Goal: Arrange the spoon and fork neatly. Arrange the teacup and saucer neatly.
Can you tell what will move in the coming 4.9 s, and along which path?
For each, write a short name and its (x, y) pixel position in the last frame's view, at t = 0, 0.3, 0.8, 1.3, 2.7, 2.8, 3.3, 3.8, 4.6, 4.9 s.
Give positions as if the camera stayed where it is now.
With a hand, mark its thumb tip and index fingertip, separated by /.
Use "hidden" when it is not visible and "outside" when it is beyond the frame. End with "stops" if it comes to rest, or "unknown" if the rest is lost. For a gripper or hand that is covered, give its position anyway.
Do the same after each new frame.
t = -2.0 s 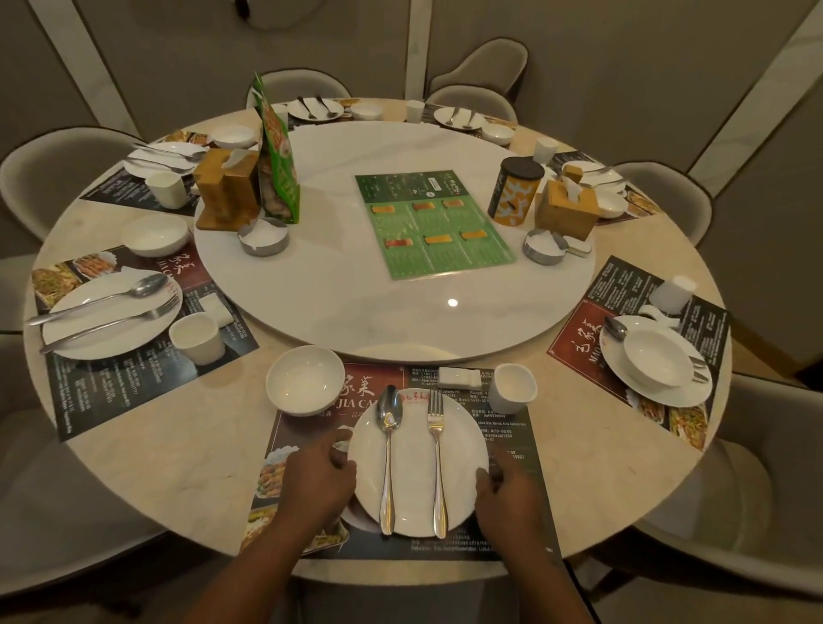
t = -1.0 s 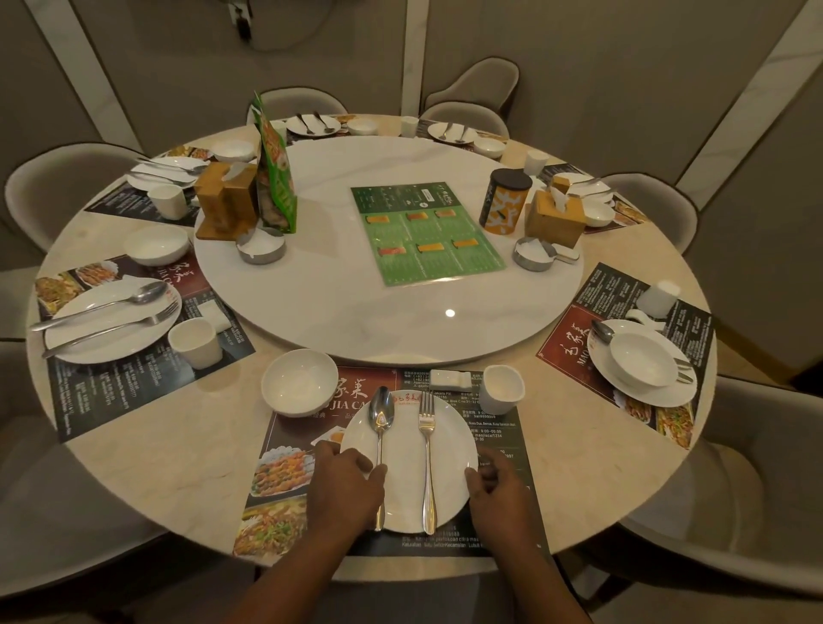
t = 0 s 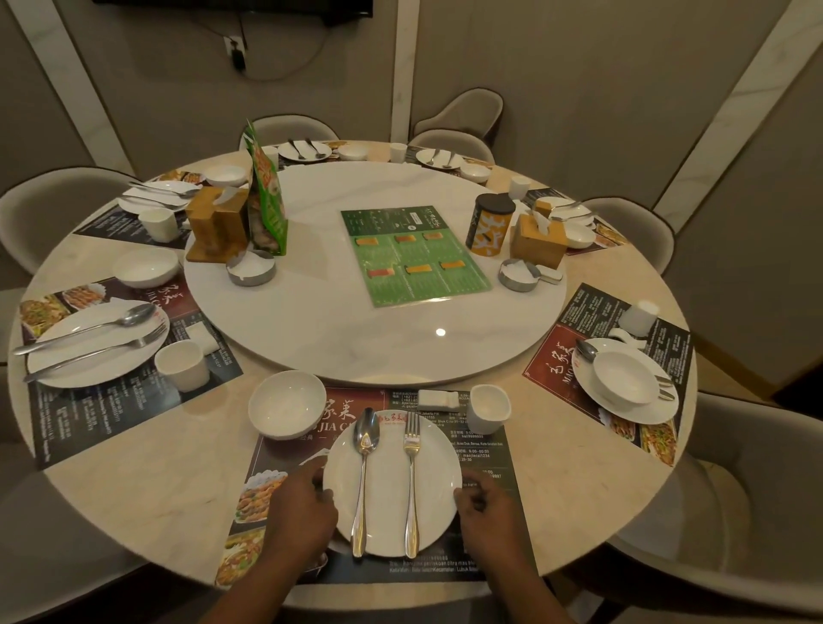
white teacup: (639, 318) (639, 318) (639, 318) (639, 318) (639, 318) (639, 318) (639, 318) (639, 318) (643, 310) (644, 292)
white ceramic chopstick rest: (628, 338) (628, 338) (628, 338) (628, 338) (594, 298) (589, 302) (578, 310) stops
left hand: (327, 491)/(331, 461) (326, 490)/(331, 462) (487, 443)/(491, 424) (674, 412)/(667, 395) (658, 347)/(650, 331) (654, 349)/(645, 335) (650, 338)/(639, 324) (651, 326)/(647, 311) (638, 311)/(619, 317) (635, 289)/(633, 291)
right hand: (458, 490)/(458, 471) (454, 487)/(457, 471) (590, 482)/(581, 474) (762, 412)/(755, 404) (608, 298)/(595, 291) (602, 301)/(590, 295) (591, 309)/(579, 303) (586, 308)/(573, 303) (658, 317)/(633, 297) (666, 303)/(641, 278)

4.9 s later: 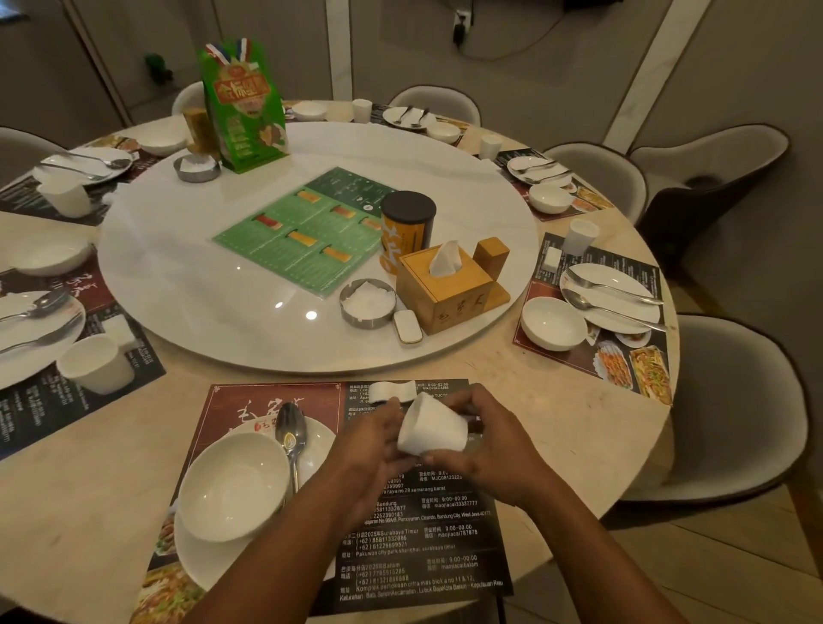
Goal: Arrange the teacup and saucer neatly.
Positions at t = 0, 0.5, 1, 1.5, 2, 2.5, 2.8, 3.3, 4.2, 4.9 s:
white dinner plate: (260, 506) (260, 506) (260, 506) (260, 506) (271, 506) (334, 507) (345, 509) stops
small white bowl: (234, 486) (234, 486) (234, 486) (234, 486) (241, 486) (304, 485) (315, 488) (307, 479) (217, 405) (226, 410)
white teacup: (432, 427) (450, 404) stops
metal spoon: (291, 457) (291, 457) (291, 457) (291, 457) (263, 489) (330, 486) (340, 491) (326, 463) stops
metal fork: (297, 482) (297, 482) (297, 482) (297, 482) (299, 504) (354, 508) (365, 513) (362, 507) (358, 495) (358, 495)
left hand: (396, 403)/(417, 412) (401, 422)/(390, 393) (366, 441)/(361, 404) (196, 446)/(187, 419) (178, 466)/(188, 469) (239, 470)/(253, 463) (258, 473)/(268, 466) (206, 495)/(201, 457) (170, 437)/(185, 403) (216, 496)/(223, 457)
right hand: (422, 464)/(442, 403) (433, 428)/(452, 380) (438, 426)/(454, 377) (414, 441)/(428, 409) (356, 502)/(342, 474) (412, 508)/(400, 484) (413, 498)/(421, 475) (256, 540)/(310, 424) (169, 446)/(228, 359) (361, 475)/(364, 459)

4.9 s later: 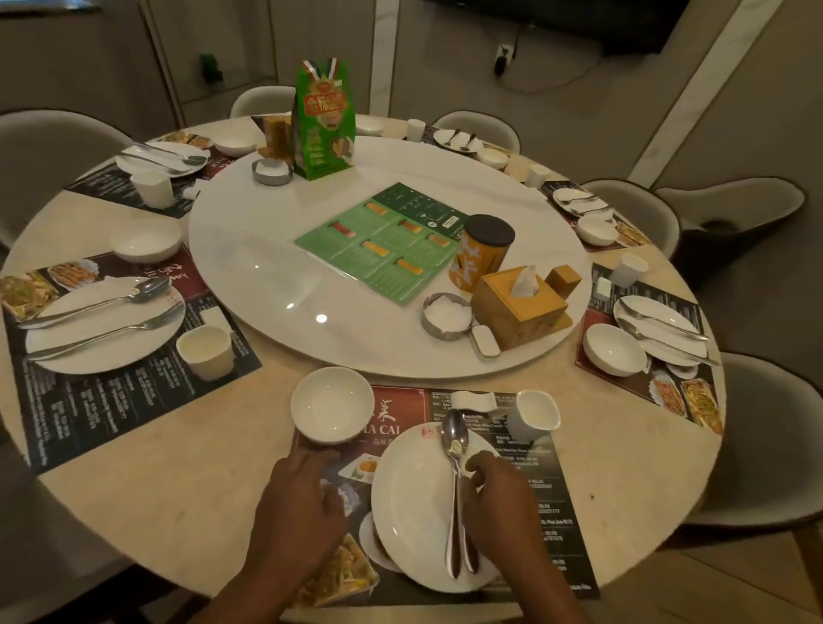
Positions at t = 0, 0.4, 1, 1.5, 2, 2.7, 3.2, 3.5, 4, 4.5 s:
metal spoon: (455, 482) (455, 482) (439, 493) (425, 492) (421, 496) (419, 499) (419, 498) (416, 498) (417, 501) (415, 491)
metal fork: (465, 515) (468, 499) (461, 483) (461, 485) (470, 494) (471, 498) (472, 496) (472, 497) (474, 501) (470, 490)
left hand: (339, 485)/(344, 448) (418, 493)/(421, 466) (441, 488)/(428, 477) (431, 476)/(416, 464) (424, 483)/(407, 469) (434, 505)/(422, 472) (432, 506)/(422, 474) (430, 504)/(420, 470) (400, 499)/(386, 464) (387, 496)/(378, 460)
right hand: (462, 476)/(462, 462) (469, 482)/(466, 473) (437, 504)/(449, 495) (453, 485)/(458, 453) (465, 507)/(462, 472) (462, 508)/(460, 467) (464, 505)/(464, 465) (462, 508)/(463, 467) (513, 504)/(514, 475) (509, 496)/(505, 467)

